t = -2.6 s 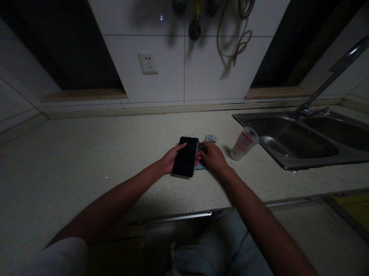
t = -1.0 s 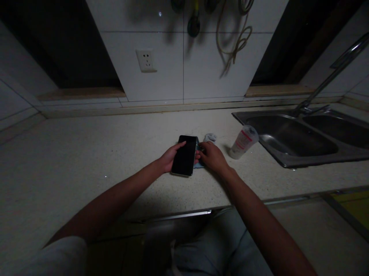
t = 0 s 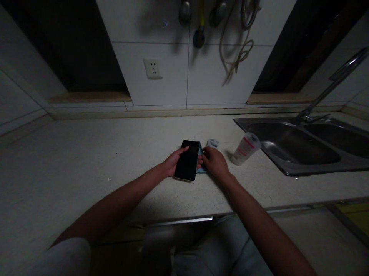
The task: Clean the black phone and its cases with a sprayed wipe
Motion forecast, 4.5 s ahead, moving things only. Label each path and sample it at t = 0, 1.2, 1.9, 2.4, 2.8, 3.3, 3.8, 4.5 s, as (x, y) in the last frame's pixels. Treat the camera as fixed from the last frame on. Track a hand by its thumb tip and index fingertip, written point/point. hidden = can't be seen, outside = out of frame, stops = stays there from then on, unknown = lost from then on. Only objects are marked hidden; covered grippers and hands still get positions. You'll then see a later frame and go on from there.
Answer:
black phone: (187, 160) (184, 160) (178, 157) (172, 152) (167, 153) (170, 157) (171, 156) (168, 154)
light blue phone case: (201, 167) (201, 167) (201, 167) (201, 167) (195, 160) (194, 160) (194, 157) (194, 157)
white wipe: (212, 143) (212, 143) (212, 143) (212, 143) (212, 143) (212, 143) (211, 145) (206, 152)
left hand: (188, 148)/(199, 153) (188, 148)/(199, 154) (187, 145)/(194, 152) (180, 142)/(186, 145) (178, 143)/(174, 144) (177, 147)/(169, 140) (181, 151)/(171, 145) (180, 152)/(171, 146)
right hand: (203, 155)/(201, 151) (202, 155)/(199, 153) (204, 164)/(202, 161) (206, 163)/(203, 159) (208, 165)/(205, 159) (203, 164)/(201, 160) (204, 154)/(206, 148) (209, 151)/(207, 153)

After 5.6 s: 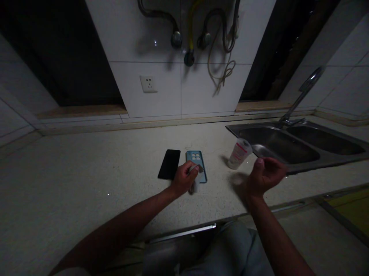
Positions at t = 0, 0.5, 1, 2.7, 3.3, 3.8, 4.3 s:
white wipe: (194, 181) (189, 167) hidden (196, 172) (190, 167) (191, 167) (190, 170)
clear bottle with pink label: (239, 154) (238, 154) (212, 161) (209, 165) (220, 161) (223, 162) (235, 160)
left hand: (200, 167)/(198, 173) (197, 165)/(192, 165) (201, 169)/(199, 161) (199, 170)/(202, 166) (193, 162)/(193, 157) (200, 160)/(200, 163) (190, 156)/(196, 158)
right hand: (261, 160)/(266, 161) (225, 157)/(229, 155) (205, 164)/(204, 158) (216, 155)/(215, 157) (217, 159)/(220, 153) (221, 157)/(223, 153) (229, 155)/(234, 152)

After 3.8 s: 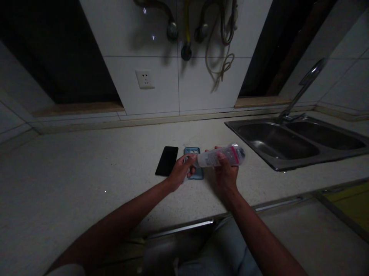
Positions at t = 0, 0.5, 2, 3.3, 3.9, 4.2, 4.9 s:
white wipe: (188, 163) (187, 166) (187, 175) (188, 172) (186, 171) (185, 170) (190, 175)
clear bottle with pink label: (220, 157) (232, 156) (224, 149) (221, 148) (229, 145) (230, 149) (230, 149)
left hand: (197, 156)/(197, 159) (188, 152)/(194, 155) (196, 157)/(196, 161) (192, 156)/(201, 158) (188, 152)/(199, 157) (186, 154)/(196, 154) (191, 157)/(198, 155)
right hand: (219, 153)/(220, 149) (227, 151)/(232, 148) (225, 143)/(226, 143) (213, 145)/(218, 143) (222, 144)/(230, 141) (220, 155)/(228, 147) (193, 172)/(187, 169)

